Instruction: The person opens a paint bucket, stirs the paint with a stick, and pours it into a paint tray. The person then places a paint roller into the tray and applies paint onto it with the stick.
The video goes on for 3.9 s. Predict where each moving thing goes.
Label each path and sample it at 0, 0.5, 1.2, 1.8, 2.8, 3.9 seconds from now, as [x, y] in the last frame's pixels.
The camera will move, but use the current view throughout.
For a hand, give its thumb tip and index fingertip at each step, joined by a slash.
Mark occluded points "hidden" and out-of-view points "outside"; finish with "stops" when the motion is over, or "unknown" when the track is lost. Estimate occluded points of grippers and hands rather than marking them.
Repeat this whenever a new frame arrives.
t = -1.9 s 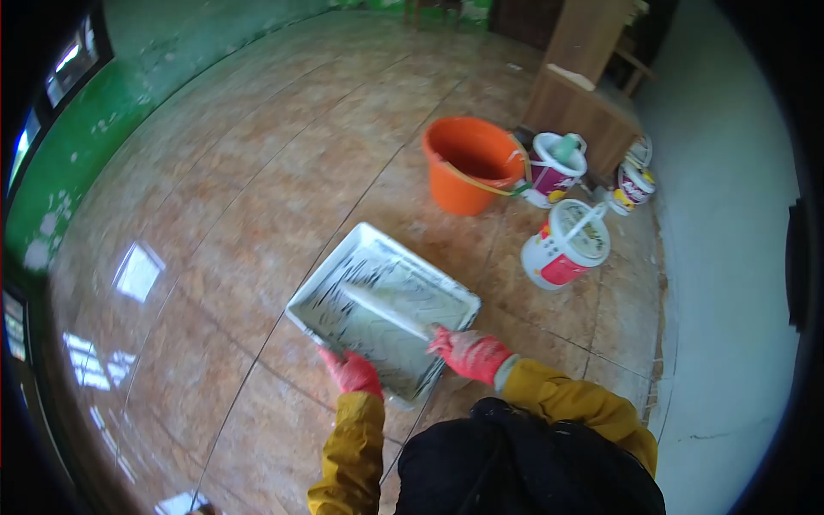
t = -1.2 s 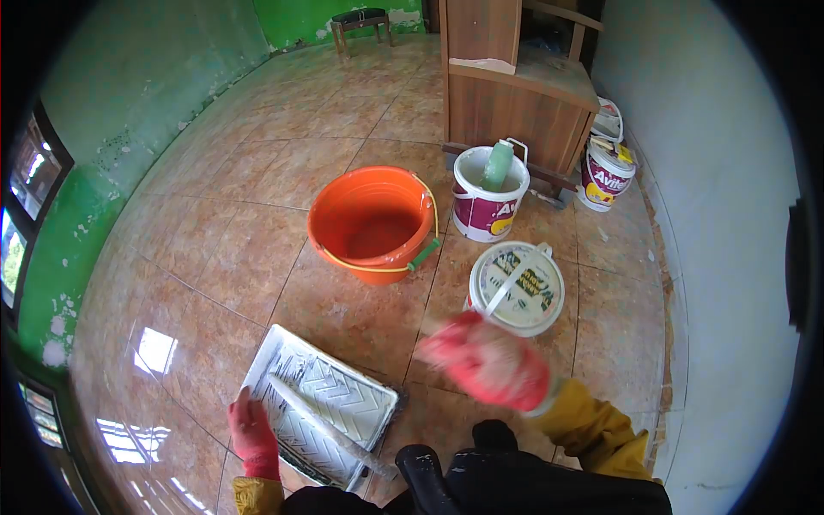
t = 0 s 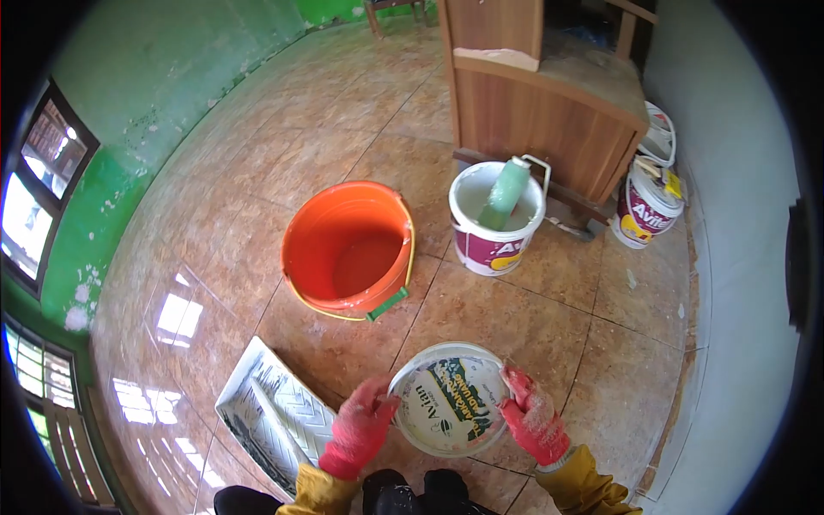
white paint bucket with red label: [449, 403] [448, 402] [448, 401] [450, 411] [446, 413] [427, 417]
round white bucket lid: [449, 400] [442, 397] [442, 401] [440, 425] [432, 429] [527, 376]
orange plastic bucket: [349, 248] [348, 247] [358, 225] stops
left hand: [392, 398]/[386, 381] [323, 288]/[320, 284] [404, 367]/[402, 348] [407, 404]/[400, 387] [391, 377]/[395, 375] [389, 410]/[382, 400]
right hand: [504, 404]/[504, 372] [494, 388]/[490, 365] [491, 369]/[490, 361] [504, 399]/[505, 376] [494, 373]/[497, 345] [555, 390]/[557, 377]

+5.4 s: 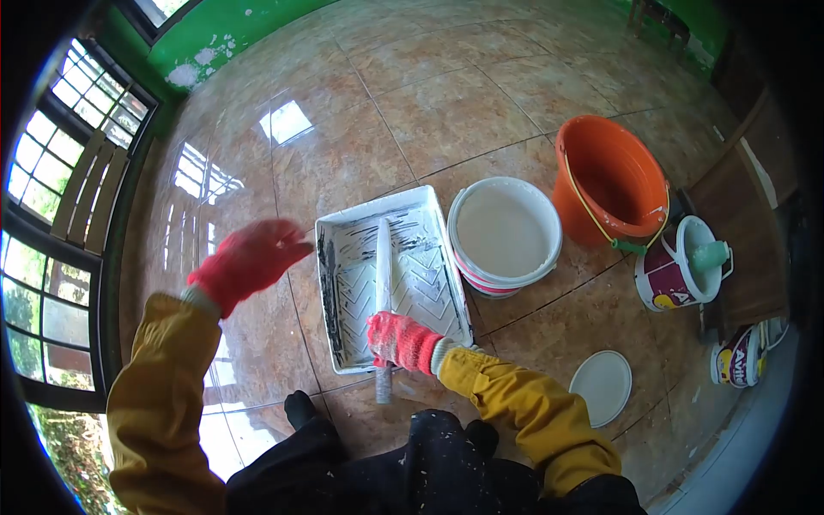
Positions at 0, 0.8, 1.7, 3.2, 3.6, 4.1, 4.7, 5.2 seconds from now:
paint-covered stirring stick: [384, 306] [624, 297] [588, 180] [570, 176] [565, 179] [549, 194] [546, 190] [558, 177]
left hand: [312, 251]/[299, 243] [430, 337]/[417, 322] [461, 231]/[452, 203] [456, 203]/[453, 198] stops
right hand: [368, 358]/[375, 351] [608, 311]/[642, 311] [573, 142]/[571, 151] [554, 150]/[552, 149] [513, 173]/[524, 163] [538, 165]/[516, 169] [538, 163]/[517, 171] [593, 170]/[550, 159]

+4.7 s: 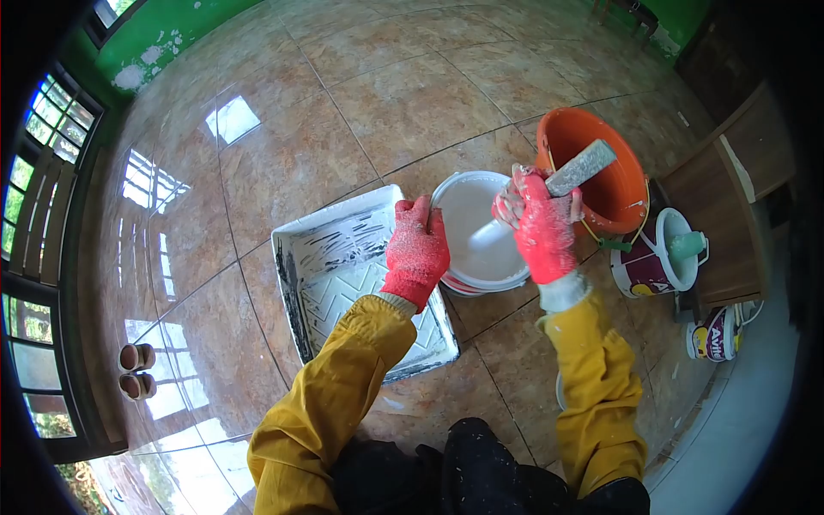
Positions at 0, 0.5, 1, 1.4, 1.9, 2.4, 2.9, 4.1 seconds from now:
paint-covered stirring stick: [541, 194] [548, 178] [557, 176] [555, 191] [550, 204] [560, 198] [554, 212] [231, 265]
white paint bucket with red label: [482, 233] [482, 232] [481, 232] [483, 232] [482, 232] [480, 234] [481, 239] [162, 336]
left hand: [439, 211]/[434, 202] [438, 211]/[433, 206] [437, 210]/[432, 202] [437, 213]/[433, 204] [438, 212]/[433, 201] [438, 212]/[424, 207] [446, 243]/[429, 244] [135, 352]/[134, 337]
right hand: [543, 170]/[515, 177] [591, 175]/[549, 163] [564, 157]/[540, 156] [530, 174]/[523, 179] [580, 186]/[543, 184] [601, 202]/[564, 174] [544, 236]/[548, 229] [195, 329]/[208, 303]

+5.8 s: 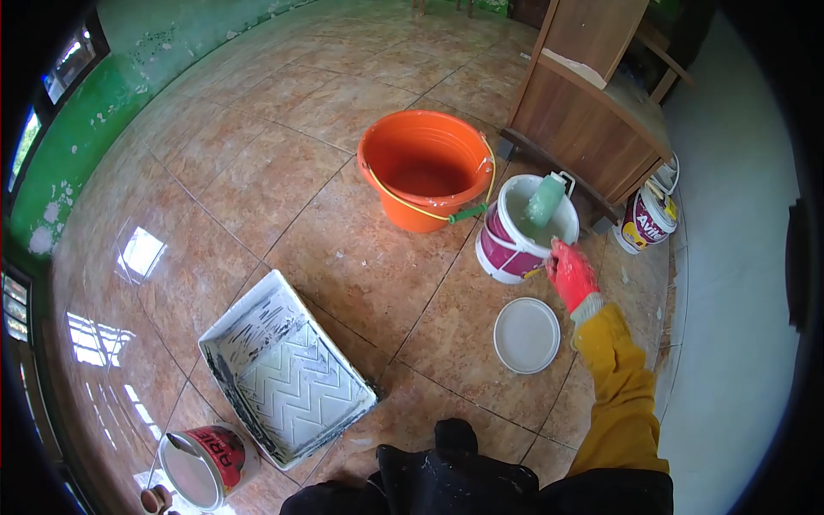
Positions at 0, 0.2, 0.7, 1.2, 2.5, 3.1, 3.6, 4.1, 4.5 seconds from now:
white paint bucket with purple label: hidden [508, 262] [416, 327] [383, 326] [365, 431] [334, 441] [331, 437] stops
green paint roller: hidden [525, 235] [416, 311] [375, 322] [334, 435] [297, 447] stops

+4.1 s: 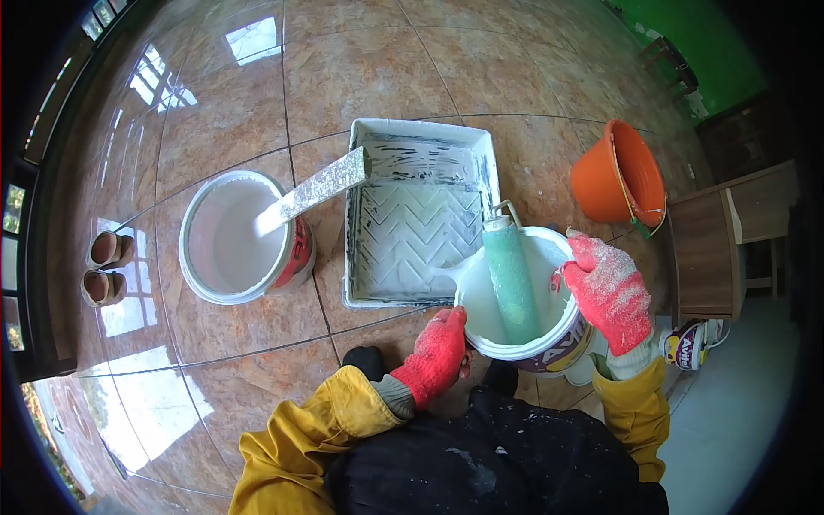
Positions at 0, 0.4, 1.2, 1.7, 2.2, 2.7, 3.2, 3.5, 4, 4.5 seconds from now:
white paint bucket with purple label: [524, 299] [525, 298] [532, 291] [535, 288] [535, 286] [536, 284] [539, 284] [543, 285] [565, 292] [629, 289]
green paint roller: [510, 281] [511, 281] [515, 275] [516, 271] [516, 270] [516, 269] [518, 269] [521, 268] [549, 277] [615, 269]
left hand: [459, 308]/[472, 324] [461, 308]/[472, 323] [466, 302]/[478, 318] [468, 302]/[478, 318] [469, 301]/[480, 318] [469, 302]/[480, 319] [470, 301]/[481, 320] [471, 300]/[482, 320] [507, 301]/[501, 322] [592, 300]/[572, 306]
right hand: [572, 269]/[572, 241] [572, 264]/[570, 243] [574, 258]/[576, 233] [575, 254]/[575, 232] [573, 250]/[572, 235] [570, 248]/[571, 234] [569, 248]/[571, 230] [573, 250]/[575, 232] [609, 283]/[609, 255] [633, 302]/[640, 282]

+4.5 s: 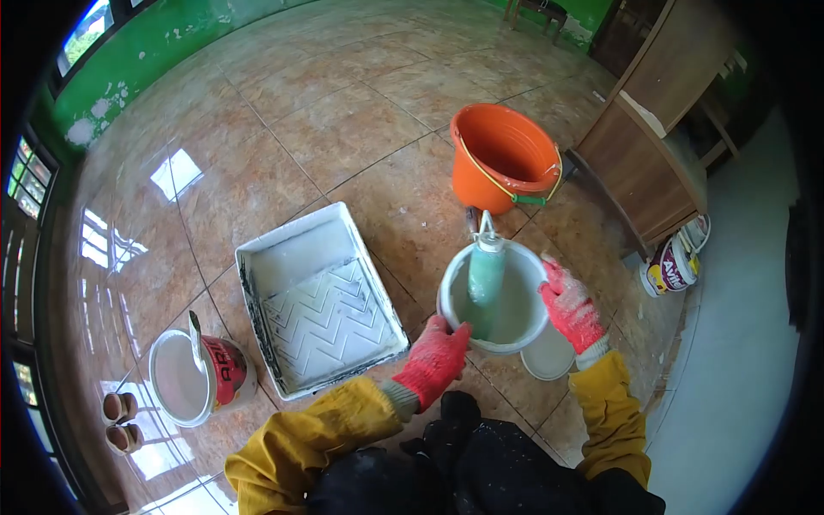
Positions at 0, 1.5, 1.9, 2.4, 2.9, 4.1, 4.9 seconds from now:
paint-covered stirring stick: [196, 340] [196, 340] [196, 340] [185, 291] [148, 258] [160, 255] [152, 266]
white paint bucket with red label: [201, 376] [201, 376] [196, 377] [204, 329] [213, 307] [211, 298] [210, 299]
white paint bucket with purple label: [494, 296] [592, 274] stops
green paint roller: [484, 277] [623, 252] stops
left hand: [470, 322]/[457, 334] [203, 428]/[221, 429] [183, 411]/[190, 416] [178, 367]/[183, 374] [157, 336]/[162, 339] [148, 314]/[157, 313] [149, 315]/[157, 313]
right hand: [543, 289]/[544, 262] [651, 259]/[652, 256] [600, 216]/[599, 197] [160, 280]/[172, 255] [118, 231]/[120, 212] [128, 237]/[126, 222] [121, 252]/[117, 239]

